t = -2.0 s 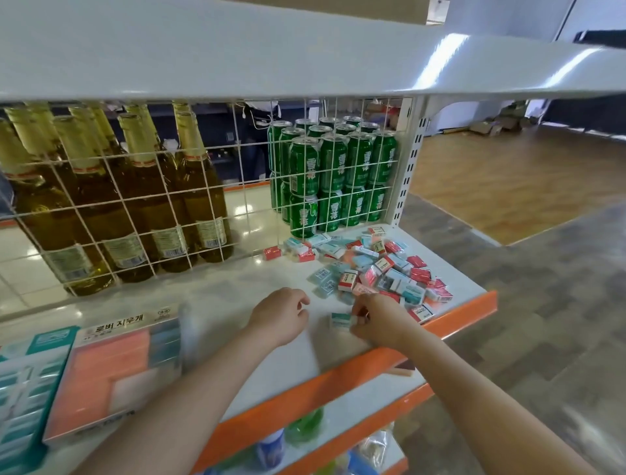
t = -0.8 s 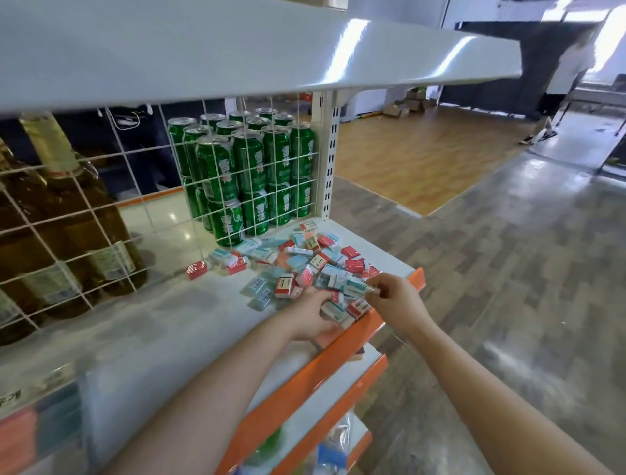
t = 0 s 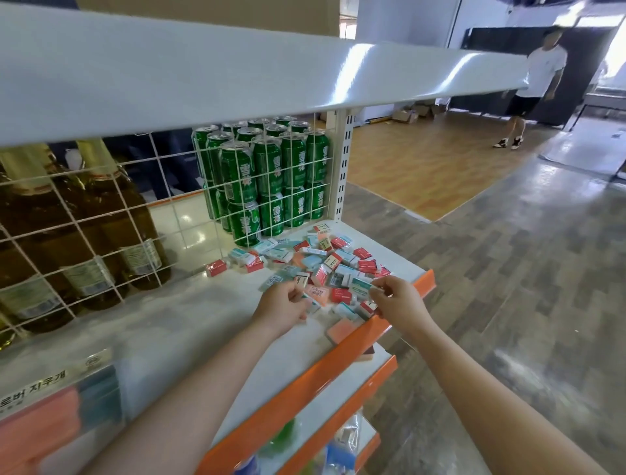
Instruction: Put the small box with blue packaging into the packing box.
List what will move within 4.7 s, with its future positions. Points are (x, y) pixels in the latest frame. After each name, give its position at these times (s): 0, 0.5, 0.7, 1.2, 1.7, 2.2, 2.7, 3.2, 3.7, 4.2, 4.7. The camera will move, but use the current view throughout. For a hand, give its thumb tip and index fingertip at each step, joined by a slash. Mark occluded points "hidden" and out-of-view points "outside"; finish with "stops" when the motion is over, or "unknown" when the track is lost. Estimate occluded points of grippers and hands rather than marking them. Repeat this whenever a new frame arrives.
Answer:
teal and white boxed eraser: (309, 301) (283, 325) (280, 332) (277, 333) (268, 325) (231, 328) (54, 387) outside outside outside hidden
teal and white boxed eraser: (361, 287) (347, 313) (354, 318) (343, 316) (308, 316) (278, 310) (142, 358) outside outside outside hidden
left hand: (305, 300)/(301, 301) (285, 330)/(281, 313) (276, 338)/(287, 313) (272, 319)/(264, 312) (247, 334)/(252, 322) (206, 330)/(214, 320) (13, 391)/(31, 375) outside outside outside (3, 444)/(27, 426)
right hand: (372, 286)/(368, 289) (358, 314)/(354, 311) (358, 325)/(341, 299) (342, 304)/(343, 295) (324, 313)/(314, 304) (297, 306)/(286, 297) (162, 350)/(153, 339) outside outside outside (111, 390)/(109, 381)

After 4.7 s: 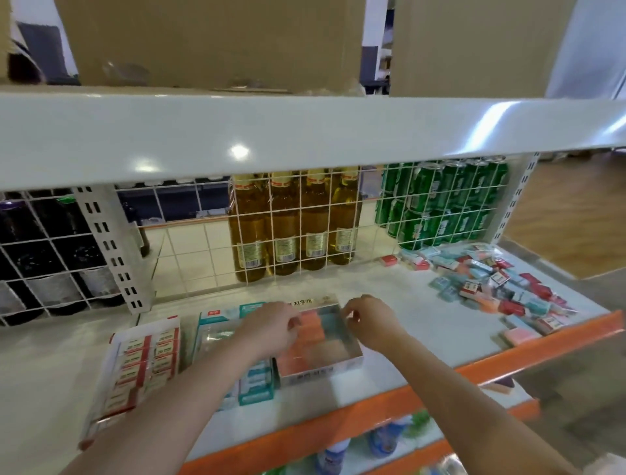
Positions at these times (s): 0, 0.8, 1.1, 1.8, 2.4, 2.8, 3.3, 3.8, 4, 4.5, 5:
red and white boxed eraser: (471, 289) (471, 289) (471, 289) (469, 285) (441, 277) (442, 291) (441, 288) (430, 298) (419, 301) (347, 302) (221, 325)
red and white boxed eraser: hidden hidden (490, 285) (493, 282) (487, 278) (493, 277) (484, 282) (465, 294) (449, 297) (380, 294) (269, 315)
left hand: (302, 324)/(306, 320) (429, 306)/(426, 304) (455, 292)/(448, 295) (472, 290)/(463, 283) (440, 278)/(438, 269) (433, 283)/(438, 277) (431, 286)/(434, 279) (417, 298)/(420, 290) (407, 300)/(410, 292) (335, 296)/(340, 287) (207, 320)/(215, 312)
right hand: (349, 317)/(342, 312) (489, 292)/(475, 287) (507, 286)/(495, 285) (500, 284)/(493, 269) (477, 280)/(483, 276) (506, 275)/(497, 269) (506, 280)/(488, 271) (481, 288)/(466, 285) (466, 291)/(451, 287) (396, 286)/(382, 283) (278, 308)/(267, 303)

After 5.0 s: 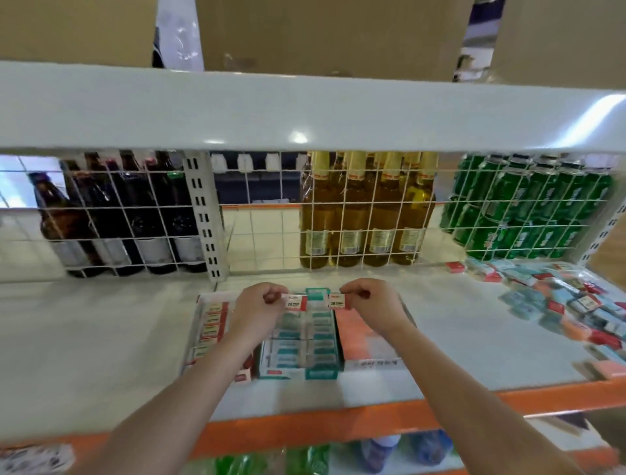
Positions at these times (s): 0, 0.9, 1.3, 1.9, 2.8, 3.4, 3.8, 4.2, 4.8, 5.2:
red and white boxed eraser: (295, 303) (214, 333) (210, 327) (214, 330) hidden hidden hidden hidden hidden hidden
red and white boxed eraser: (338, 301) (247, 324) (237, 329) (238, 331) hidden hidden hidden hidden hidden hidden
light blue wrapped eraser: hidden hidden hidden hidden hidden (527, 311) (527, 311) (527, 311) (516, 304) (470, 306)
left hand: (283, 296)/(291, 290) (199, 321)/(209, 313) (204, 322)/(212, 316) (210, 316)/(219, 317) (250, 318)/(254, 322) (403, 318)/(403, 323) (477, 323)/(474, 317) (529, 331)/(521, 317) (519, 316)/(519, 301) (483, 307)/(467, 307)
right hand: (348, 295)/(338, 289) (255, 308)/(249, 308) (239, 322)/(242, 318) (237, 327)/(238, 318) (280, 314)/(273, 306) (457, 326)/(442, 323) (544, 332)/(524, 326) (586, 327)/(566, 327) (579, 309)/(559, 308) (523, 303)/(508, 286)

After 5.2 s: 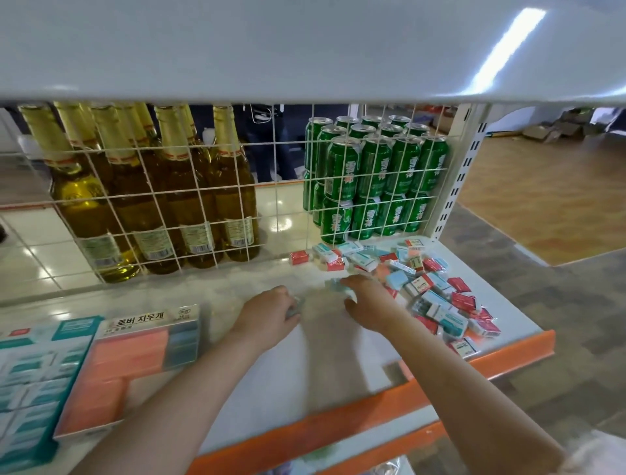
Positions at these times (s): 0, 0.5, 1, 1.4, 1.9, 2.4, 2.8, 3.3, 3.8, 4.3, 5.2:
light blue wrapped eraser: (294, 307) (275, 308) (279, 311) (285, 310) (269, 324) (270, 327) (271, 330) (271, 331) (220, 333) (126, 379) (134, 395)
light blue wrapped eraser: (337, 285) (334, 302) (338, 311) (332, 309) (329, 331) (340, 334) (325, 326) (303, 332) (267, 329) (182, 360) (176, 375)
left hand: (304, 307)/(293, 307) (271, 311)/(272, 300) (272, 311)/(274, 312) (274, 308)/(281, 300) (264, 320)/(272, 310) (275, 339)/(300, 322) (267, 332)/(276, 318) (255, 339)/(269, 318) (205, 326)/(218, 315) (116, 370)/(135, 352) (131, 382)/(137, 382)
right hand: (348, 297)/(340, 276) (336, 303)/(334, 297) (354, 310)/(343, 305) (352, 313)/(338, 297) (347, 323)/(336, 313) (343, 332)/(336, 319) (344, 322)/(334, 311) (331, 332)/(317, 327) (291, 325)/(282, 319) (206, 339)/(200, 334) (186, 363)/(196, 340)

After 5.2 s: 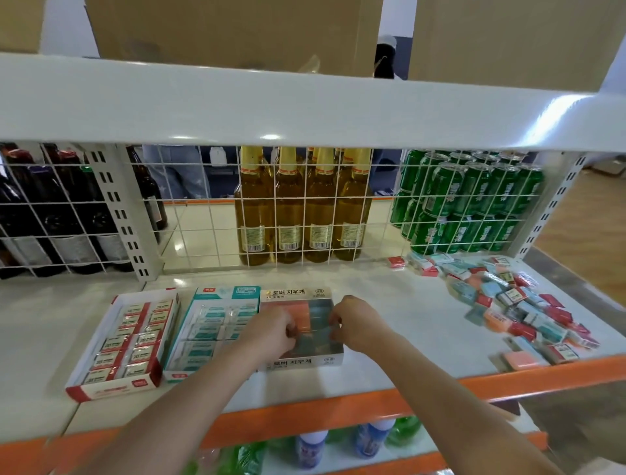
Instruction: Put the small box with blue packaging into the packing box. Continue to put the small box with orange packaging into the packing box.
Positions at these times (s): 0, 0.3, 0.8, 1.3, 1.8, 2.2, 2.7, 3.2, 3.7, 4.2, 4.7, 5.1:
orange wrapped eraser: hidden hidden hidden hidden hidden hidden hidden hidden hidden hidden (529, 307) (542, 315)
left hand: (294, 334)/(296, 336) (293, 335)/(298, 332) (293, 333)/(299, 308) (295, 338)/(303, 310) (300, 338)/(301, 321) (301, 326)/(303, 312) (302, 334)/(302, 313) (341, 313)/(342, 305) (422, 312)/(418, 310) (444, 314)/(442, 311) (498, 321)/(492, 306) (507, 332)/(495, 317)
right hand: (330, 328)/(332, 313) (330, 330)/(331, 312) (333, 325)/(331, 322) (324, 320)/(322, 314) (321, 332)/(316, 324) (320, 334)/(316, 328) (319, 333)/(315, 324) (381, 309)/(370, 300) (493, 314)/(483, 306) (502, 314)/(507, 318) (542, 306)/(531, 298) (557, 313)/(546, 308)

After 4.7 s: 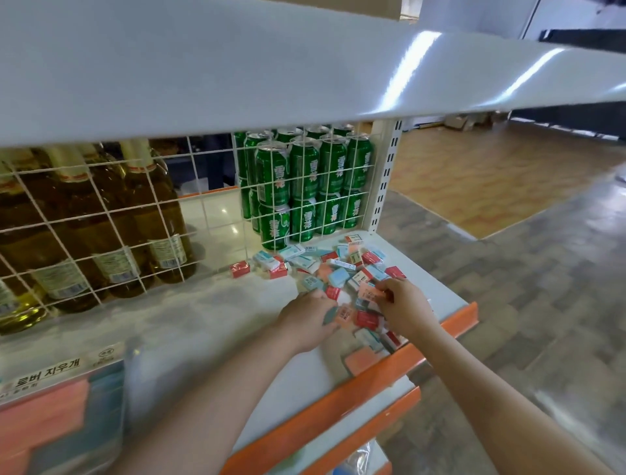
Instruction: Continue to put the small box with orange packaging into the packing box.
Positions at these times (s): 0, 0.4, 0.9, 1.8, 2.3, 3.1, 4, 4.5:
orange wrapped eraser: (343, 315) (343, 315) (325, 311) (283, 327) (272, 340) (231, 350) (20, 404) outside
orange wrapped eraser: (370, 292) (381, 298) (369, 308) (351, 332) (331, 343) (270, 340) (95, 384) (70, 392)
left hand: (341, 318)/(338, 299) (353, 326)/(344, 308) (323, 326)/(319, 317) (276, 335)/(296, 304) (264, 342)/(275, 323) (213, 356)/(226, 333) outside/(13, 375) outside
right hand: (379, 289)/(371, 281) (392, 293)/(385, 289) (370, 300)/(369, 301) (357, 340)/(349, 323) (332, 337)/(324, 322) (287, 343)/(284, 338) (120, 367)/(104, 361) (91, 370)/(85, 363)

